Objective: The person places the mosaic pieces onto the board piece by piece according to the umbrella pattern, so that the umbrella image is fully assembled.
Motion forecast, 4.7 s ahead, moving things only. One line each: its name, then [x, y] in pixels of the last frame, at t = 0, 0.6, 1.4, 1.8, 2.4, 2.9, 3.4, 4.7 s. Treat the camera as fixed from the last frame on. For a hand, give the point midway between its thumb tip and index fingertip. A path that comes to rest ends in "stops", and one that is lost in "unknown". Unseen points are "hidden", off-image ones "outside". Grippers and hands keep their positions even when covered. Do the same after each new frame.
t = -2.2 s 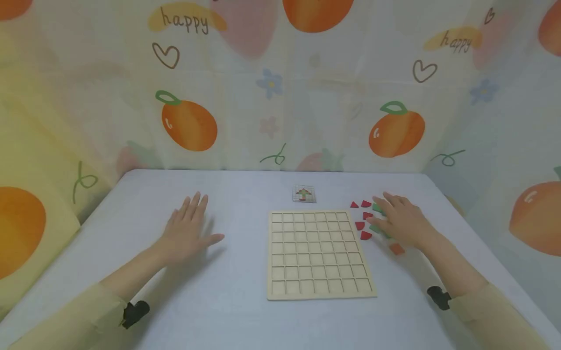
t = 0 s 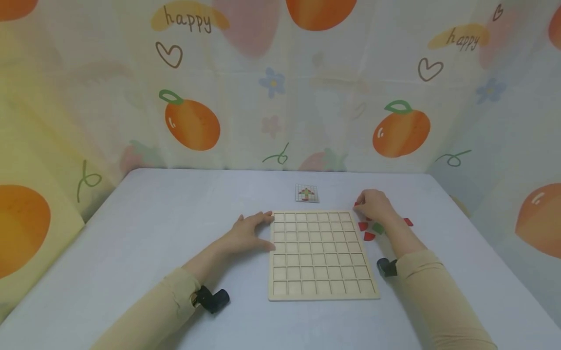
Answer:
red triangle piece: [357, 205] [357, 205] [345, 197] [325, 207] [312, 222] [313, 226] stops
right hand: [350, 206] [352, 206] [338, 194] [320, 204] [307, 219] [306, 224] [308, 223] [332, 198]

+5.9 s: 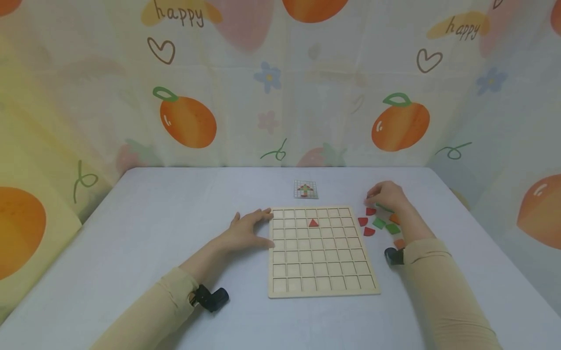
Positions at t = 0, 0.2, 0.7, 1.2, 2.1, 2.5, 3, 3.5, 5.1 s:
red quarter-circle piece: [369, 198] [369, 198] [369, 197] [359, 194] [334, 206] [327, 220] [327, 230] stops
right hand: [361, 198] [362, 200] [361, 199] [353, 195] [327, 204] [320, 219] [320, 227] [319, 228] [348, 208]

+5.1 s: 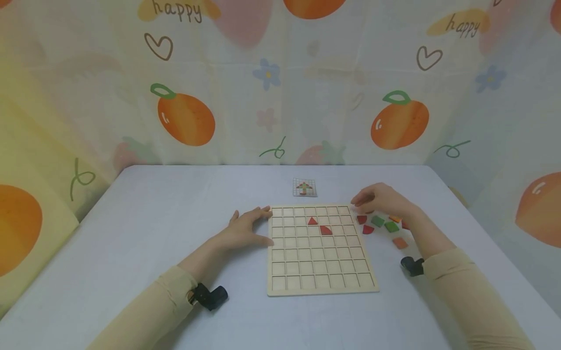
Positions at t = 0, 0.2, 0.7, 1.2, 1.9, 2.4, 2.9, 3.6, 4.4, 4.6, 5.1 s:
red quarter-circle piece: [369, 211] [369, 211] [368, 210] [369, 211] [366, 207] [357, 206] [344, 221] [340, 239] stops
right hand: [347, 207] [355, 205] [359, 206] [361, 209] [359, 205] [350, 204] [337, 219] [330, 235] stops

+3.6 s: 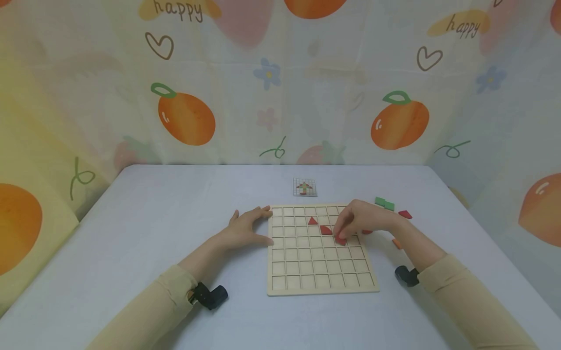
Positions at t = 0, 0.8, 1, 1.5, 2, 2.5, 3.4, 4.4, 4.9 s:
right hand: [330, 235] [330, 236] [329, 236] [330, 235] [335, 216] [358, 199] [380, 196] [381, 206] [379, 200]

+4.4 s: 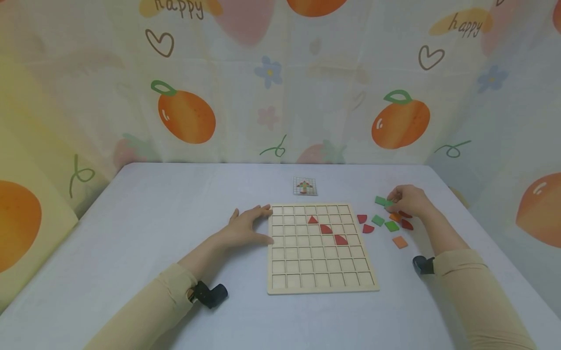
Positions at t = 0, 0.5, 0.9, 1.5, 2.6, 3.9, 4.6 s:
green square piece: [389, 204] [386, 202] [372, 199] [336, 202] [315, 227] stops
right hand: [381, 205] [379, 199] [365, 195] [331, 198] [309, 222] [314, 211] [353, 186]

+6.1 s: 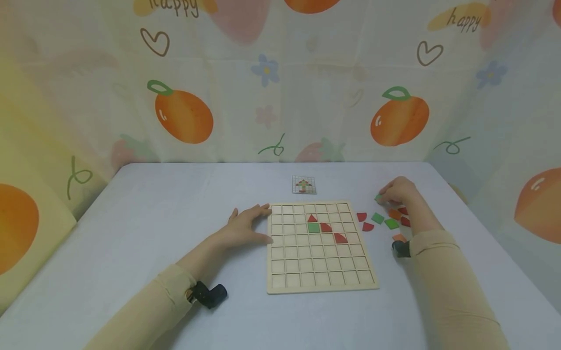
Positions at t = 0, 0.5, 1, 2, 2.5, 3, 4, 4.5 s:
green square piece: [379, 198] [377, 195] [353, 202] [329, 233] [328, 237] stops
right hand: [374, 197] [371, 192] [347, 196] [322, 228] [321, 232] [321, 233] [332, 214] [353, 202]

